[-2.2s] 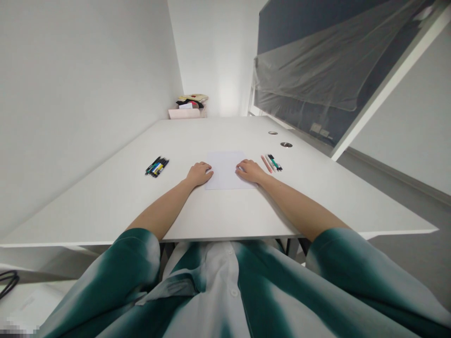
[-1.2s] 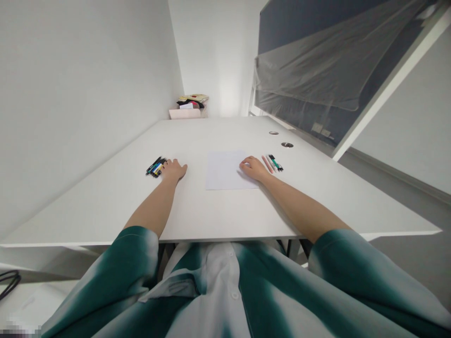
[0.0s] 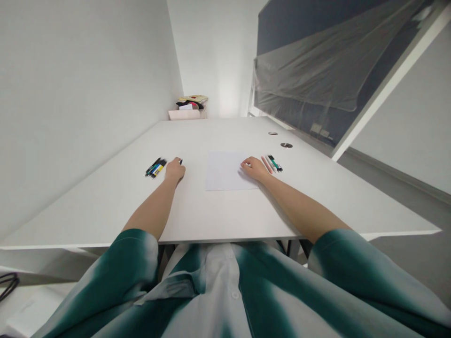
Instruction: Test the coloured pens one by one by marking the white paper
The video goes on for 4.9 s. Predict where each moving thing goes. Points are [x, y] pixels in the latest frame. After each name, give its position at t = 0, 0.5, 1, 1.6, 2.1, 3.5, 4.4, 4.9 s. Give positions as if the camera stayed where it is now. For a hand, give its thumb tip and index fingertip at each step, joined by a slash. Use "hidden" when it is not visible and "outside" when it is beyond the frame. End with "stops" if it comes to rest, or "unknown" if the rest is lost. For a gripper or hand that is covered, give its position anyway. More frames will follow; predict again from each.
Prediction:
black retractable pen: [180, 161] [215, 167] [223, 166] stops
left hand: [181, 169]/[180, 161] [208, 162]/[210, 157] [215, 167]/[216, 158] [215, 168]/[213, 166] [214, 168]/[210, 166] stops
right hand: [242, 165]/[240, 166] [233, 167]/[230, 168] [230, 173]/[226, 173] [238, 169]/[235, 166] [239, 167]/[240, 164] stops

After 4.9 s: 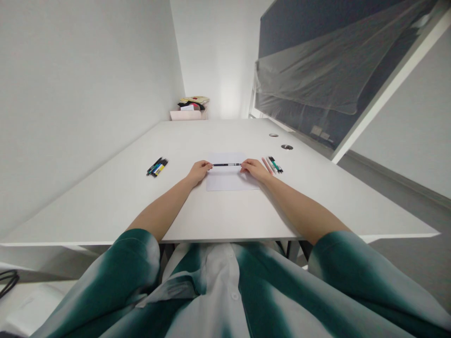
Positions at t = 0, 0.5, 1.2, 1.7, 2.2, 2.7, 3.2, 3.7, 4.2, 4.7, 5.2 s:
left hand: [213, 165]/[211, 168] [214, 164]/[211, 169] [214, 163]/[211, 170] [213, 163]/[211, 171] [214, 163]/[212, 170] [217, 169]/[217, 167] [218, 163]/[212, 172] [220, 164]/[216, 176] [220, 170]/[221, 171] stops
right hand: [240, 166]/[241, 169] [238, 164]/[241, 169] [241, 164]/[243, 171] [242, 163]/[244, 172] [241, 162]/[242, 171] [235, 169]/[233, 169] [230, 168]/[234, 176] [229, 171]/[226, 172] [231, 171]/[229, 171] stops

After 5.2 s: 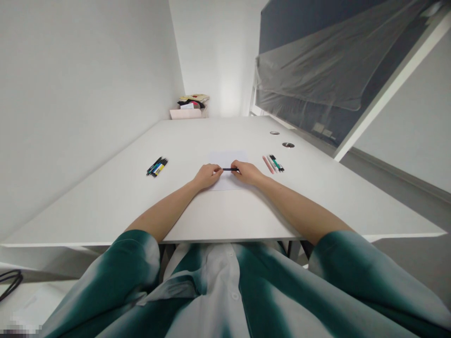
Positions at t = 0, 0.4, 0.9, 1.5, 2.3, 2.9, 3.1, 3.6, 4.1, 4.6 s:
black retractable pen: [230, 169] [231, 169] [232, 169] [235, 167] stops
left hand: [222, 171]/[222, 173] [221, 170]/[222, 170] [219, 170]/[221, 168] [217, 167]/[216, 169] [216, 169]/[215, 170] [214, 173]/[215, 172] [218, 173]/[217, 172] [225, 172]/[225, 171] [218, 169]/[218, 169] [213, 177]/[216, 176]
right hand: [233, 172]/[231, 169] [233, 171]/[231, 169] [233, 171]/[231, 169] [237, 171]/[234, 167] [239, 170]/[235, 166] [237, 172]/[236, 174] [235, 171]/[234, 171] [226, 172]/[225, 173] [230, 173]/[229, 175] [231, 178]/[230, 180]

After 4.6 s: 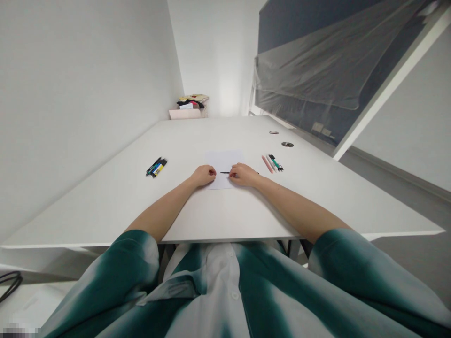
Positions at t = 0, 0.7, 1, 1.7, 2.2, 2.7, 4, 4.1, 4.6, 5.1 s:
small pen spring: hidden [228, 180] [228, 180] [228, 180] [228, 180] [227, 179] [222, 172] hidden hidden hidden
left hand: [213, 177]/[216, 176] [203, 170]/[203, 168] [203, 170]/[203, 168] [203, 170]/[204, 167] [223, 176]/[226, 175] [227, 179]/[228, 181] [220, 172]/[221, 173] [220, 173]/[221, 171] [214, 174]/[216, 173] [217, 172]/[220, 172]
right hand: [231, 178]/[230, 180] [244, 167]/[242, 168] [245, 167]/[242, 168] [244, 167]/[242, 168] [235, 169]/[233, 169] [231, 172]/[229, 173] stops

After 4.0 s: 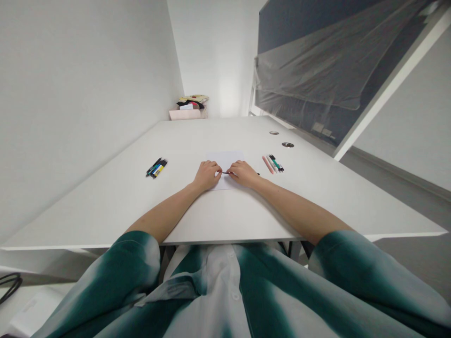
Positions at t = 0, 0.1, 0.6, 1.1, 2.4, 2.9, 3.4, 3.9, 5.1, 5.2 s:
thin pen ink refill: [225, 173] [225, 172] [226, 171] [224, 172] [223, 172] [217, 168] [215, 166] [216, 167] hidden hidden
left hand: [221, 173]/[221, 174] [220, 173]/[222, 172] [214, 174]/[216, 174] [218, 173]/[220, 172] [218, 172]/[220, 173] [212, 170]/[214, 170] [210, 168]/[212, 169] [211, 169]/[212, 169] [220, 172]/[219, 170] [220, 173]/[219, 171]
right hand: [229, 174]/[226, 173] [230, 173]/[226, 173] [232, 172]/[228, 173] [231, 173]/[227, 173] [238, 164]/[235, 165] [244, 168]/[241, 168] [241, 167]/[239, 167] [240, 168]/[237, 167] [231, 173]/[226, 171] [231, 174]/[226, 170]

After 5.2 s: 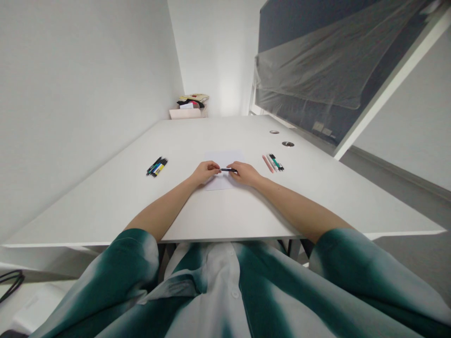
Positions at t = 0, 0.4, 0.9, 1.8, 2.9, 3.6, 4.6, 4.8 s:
black retractable pen: [230, 170] [227, 170] [226, 169] [228, 170] [228, 170] [226, 168] [229, 160] [231, 159]
right hand: [230, 173]/[226, 169] [230, 171]/[227, 171] [229, 171]/[226, 172] [230, 173]/[227, 171] [230, 173]/[229, 170] [228, 170]/[227, 172] [244, 152]/[232, 156] [244, 149]/[232, 156]

